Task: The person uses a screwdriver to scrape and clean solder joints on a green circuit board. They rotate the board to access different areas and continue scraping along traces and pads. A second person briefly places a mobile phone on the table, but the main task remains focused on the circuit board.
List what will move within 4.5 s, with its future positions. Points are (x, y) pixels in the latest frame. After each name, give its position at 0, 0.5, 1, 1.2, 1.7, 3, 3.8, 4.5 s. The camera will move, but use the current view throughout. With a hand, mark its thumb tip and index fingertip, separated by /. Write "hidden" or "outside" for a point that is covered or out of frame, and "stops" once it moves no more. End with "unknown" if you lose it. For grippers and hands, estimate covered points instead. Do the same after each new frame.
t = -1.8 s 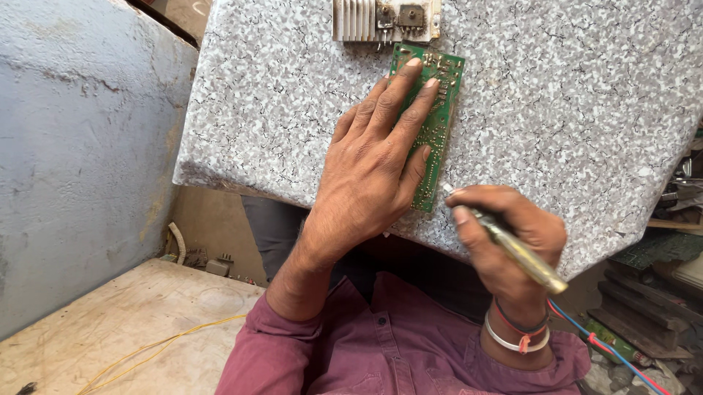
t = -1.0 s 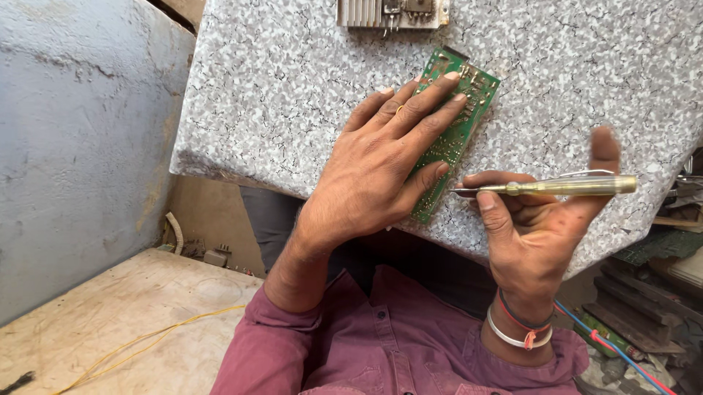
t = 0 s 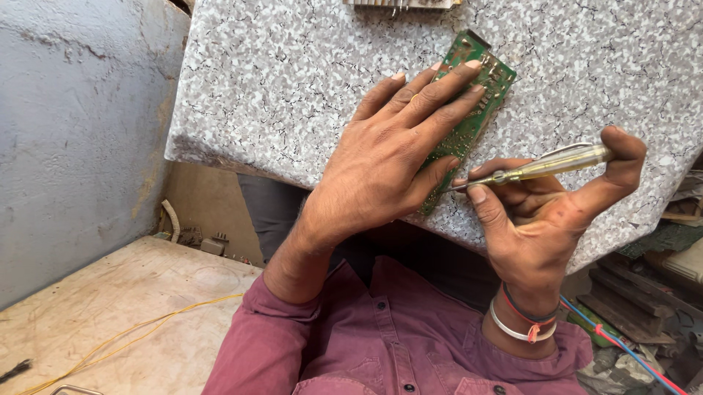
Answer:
right hand: (478, 188)/(599, 148) (483, 183)/(612, 142) (475, 186)/(599, 146) (479, 183)/(607, 148) (484, 182)/(608, 149) (475, 188)/(603, 146) (474, 187)/(600, 150) (486, 180)/(621, 155)

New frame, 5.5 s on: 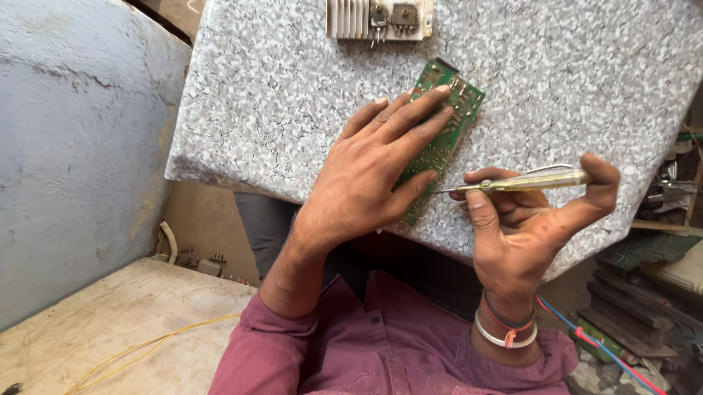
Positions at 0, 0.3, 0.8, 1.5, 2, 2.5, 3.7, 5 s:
translucent yellow tester screwdriver: (511, 183) (531, 189) (507, 193) (450, 230) (562, 213) (510, 225) (506, 232) (506, 238)
left hand: (432, 177)/(449, 106) (430, 169)/(436, 100) (427, 162)/(430, 98) (425, 163)/(431, 100) stops
right hand: (476, 190)/(580, 164) (487, 193)/(593, 165) (476, 206)/(482, 193) (434, 220)/(430, 192) (533, 209)/(492, 192) (474, 207)/(472, 199) (467, 216)/(465, 211) (464, 225)/(460, 218)

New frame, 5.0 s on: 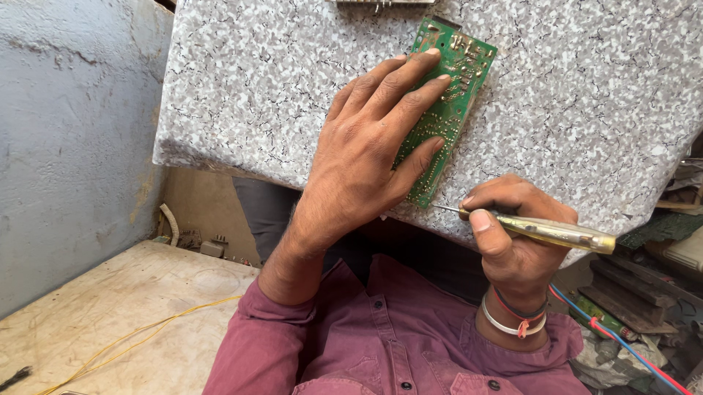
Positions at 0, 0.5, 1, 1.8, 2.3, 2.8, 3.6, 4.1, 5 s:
translucent yellow tester screwdriver: (523, 226) (519, 224) (507, 220) (511, 209) (495, 223) (482, 227) stops
left hand: (436, 146)/(442, 79) (436, 145)/(441, 77) (413, 138)/(423, 61) (407, 130)/(426, 57) (399, 121)/(434, 74) (404, 120)/(431, 70) (403, 117)/(428, 72) (403, 118)/(429, 71) (407, 116)/(414, 59)
right hand: (477, 211)/(473, 204) (474, 209)/(471, 200) (464, 202)/(459, 195) (475, 189)/(478, 170) (463, 207)/(460, 183) (448, 208)/(441, 187) stops

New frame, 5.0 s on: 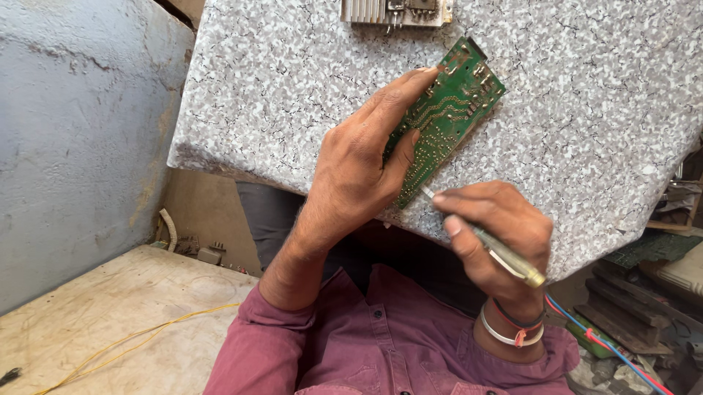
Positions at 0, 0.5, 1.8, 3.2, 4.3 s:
left hand: (414, 131)/(423, 78) (413, 131)/(426, 76) (420, 133)/(431, 84) (439, 143)/(438, 86) (444, 150)/(442, 78)
right hand: (450, 214)/(444, 197) (451, 211)/(447, 194) (453, 213)/(460, 197) (450, 212)/(459, 192) (457, 209)/(464, 191)

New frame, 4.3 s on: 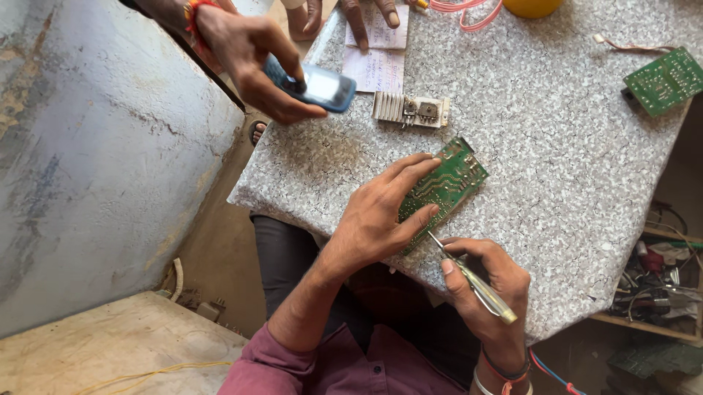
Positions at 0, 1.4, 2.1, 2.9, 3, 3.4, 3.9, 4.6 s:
long green circuit board: (432, 197) (463, 214) (438, 202) stops
translucent yellow tester screwdriver: (471, 278) (509, 282) (484, 283) (480, 278) (479, 281) (478, 287) (470, 290) (472, 291)
left hand: (436, 209)/(436, 158) (495, 207)/(516, 159) (461, 212)/(476, 141) (464, 210)/(475, 138) (465, 212)/(475, 140) stops
right hand: (448, 260)/(454, 246) (487, 263)/(487, 250) (458, 260)/(453, 249) (450, 256)/(449, 241) (448, 262)/(449, 246) (448, 266)/(450, 252) (441, 267)/(442, 255) (441, 266)/(444, 256)

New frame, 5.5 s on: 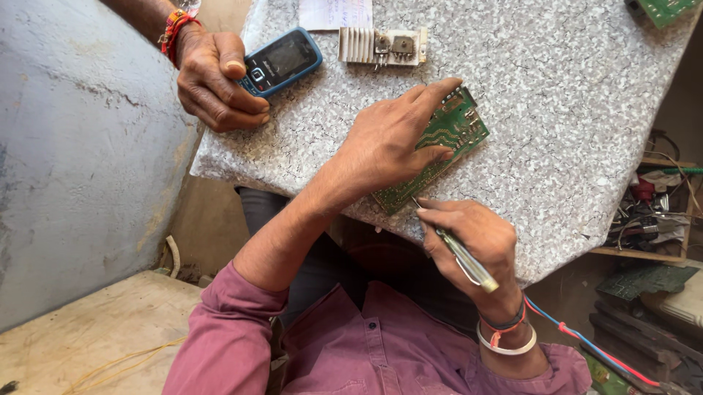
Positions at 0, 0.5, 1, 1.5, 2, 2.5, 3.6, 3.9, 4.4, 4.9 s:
translucent yellow tester screwdriver: (454, 245) (453, 246) (461, 242) (458, 242) (454, 243) (459, 240) (462, 236) (456, 241) (458, 242) (465, 236)

